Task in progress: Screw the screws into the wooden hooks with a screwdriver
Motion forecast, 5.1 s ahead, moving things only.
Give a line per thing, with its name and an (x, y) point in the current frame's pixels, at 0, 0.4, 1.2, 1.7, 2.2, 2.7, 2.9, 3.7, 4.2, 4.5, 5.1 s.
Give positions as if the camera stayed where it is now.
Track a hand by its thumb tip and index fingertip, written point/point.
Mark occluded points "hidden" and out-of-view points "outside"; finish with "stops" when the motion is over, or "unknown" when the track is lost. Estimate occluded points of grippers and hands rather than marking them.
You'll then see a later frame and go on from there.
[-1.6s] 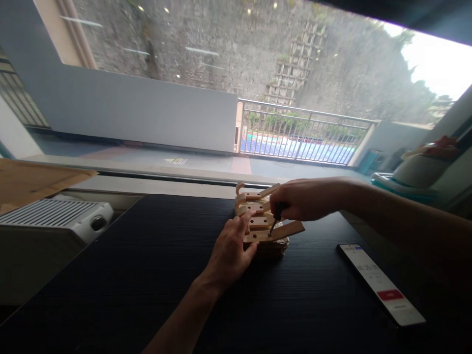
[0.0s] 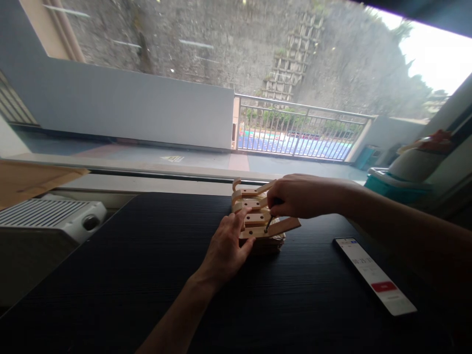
right hand: (273, 211)/(282, 217) (280, 208)/(272, 212) (274, 207)/(274, 212) (279, 204)/(275, 210) (280, 206)/(276, 209) (274, 205)/(280, 207) (277, 205)/(273, 208) (271, 204)/(272, 207) (275, 207)/(277, 211) (272, 206)/(278, 208) (270, 208)/(277, 210)

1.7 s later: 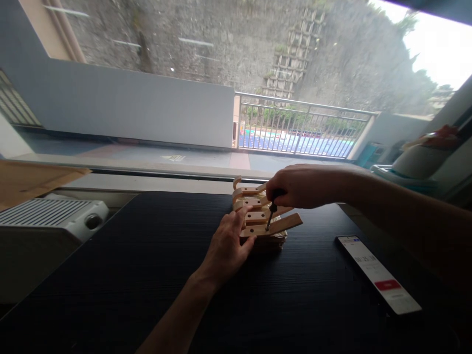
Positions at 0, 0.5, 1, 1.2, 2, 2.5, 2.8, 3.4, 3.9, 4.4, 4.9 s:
right hand: (280, 202)/(276, 207) (280, 203)/(277, 206) (275, 202)/(281, 205) (278, 202)/(274, 206) (272, 202)/(273, 205) (276, 205)/(278, 208) (272, 203)/(279, 206) (270, 206)/(278, 208) (278, 201)/(278, 207) (277, 202)/(275, 205) (270, 198)/(276, 201)

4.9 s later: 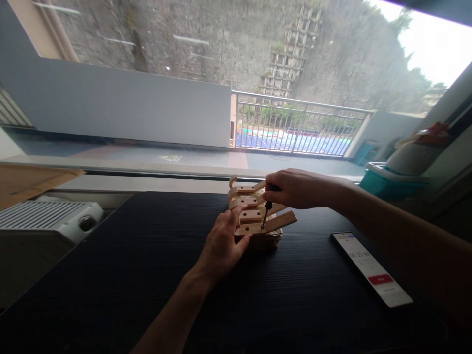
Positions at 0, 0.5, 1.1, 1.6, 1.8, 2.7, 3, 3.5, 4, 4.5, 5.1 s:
right hand: (265, 197)/(271, 200) (265, 194)/(258, 179) (274, 194)/(265, 184) (272, 192)/(266, 184) (272, 191)/(266, 183) (275, 191)/(264, 181) (270, 192)/(266, 185) (276, 190)/(266, 183) (273, 191)/(264, 188) (273, 190)/(258, 180) (277, 191)/(261, 179)

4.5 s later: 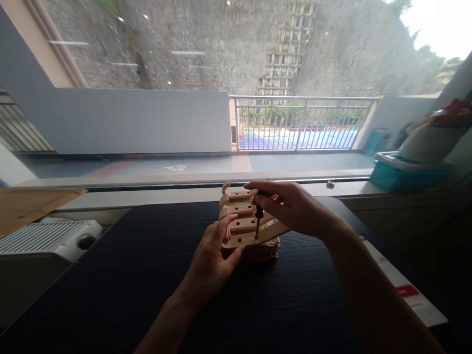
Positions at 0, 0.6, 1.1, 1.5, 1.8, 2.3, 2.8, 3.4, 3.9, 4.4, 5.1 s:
right hand: (258, 197)/(242, 188) (263, 198)/(246, 186) (259, 200)/(244, 192) (255, 199)/(250, 192) (262, 198)/(247, 186) (263, 197)/(248, 189) (258, 199)/(248, 191) (256, 201)/(255, 194) (258, 202)/(253, 194) (261, 198)/(252, 191) (256, 198)/(249, 192)

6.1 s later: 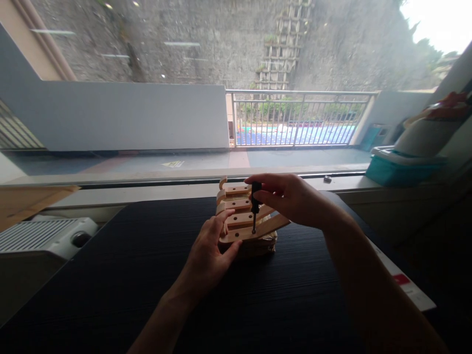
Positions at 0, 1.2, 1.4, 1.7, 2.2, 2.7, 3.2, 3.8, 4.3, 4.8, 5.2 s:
right hand: (257, 195)/(245, 184) (252, 205)/(258, 212) (255, 203)/(259, 210) (254, 201)/(264, 208) (250, 202)/(261, 207) (256, 204)/(259, 206) (256, 207)/(255, 209) (252, 203)/(255, 206) (252, 207)/(257, 207) (253, 203)/(261, 203) (251, 201)/(258, 204)

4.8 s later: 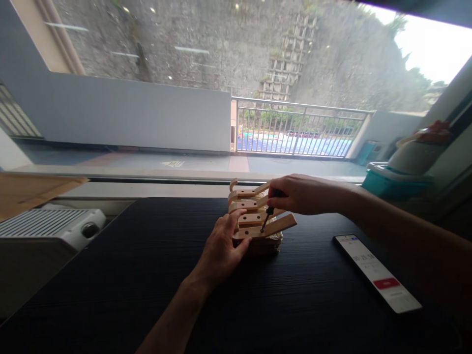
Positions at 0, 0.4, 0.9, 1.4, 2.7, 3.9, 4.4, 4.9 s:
small black-handled screwdriver: (269, 210) (268, 210) (268, 210) (269, 210) (268, 210) (260, 191) (264, 207) (268, 189)
right hand: (267, 202)/(273, 204) (266, 200)/(270, 204) (266, 199)/(272, 206) (267, 203)/(270, 206) (266, 202)/(268, 204) (256, 203)/(264, 209) stops

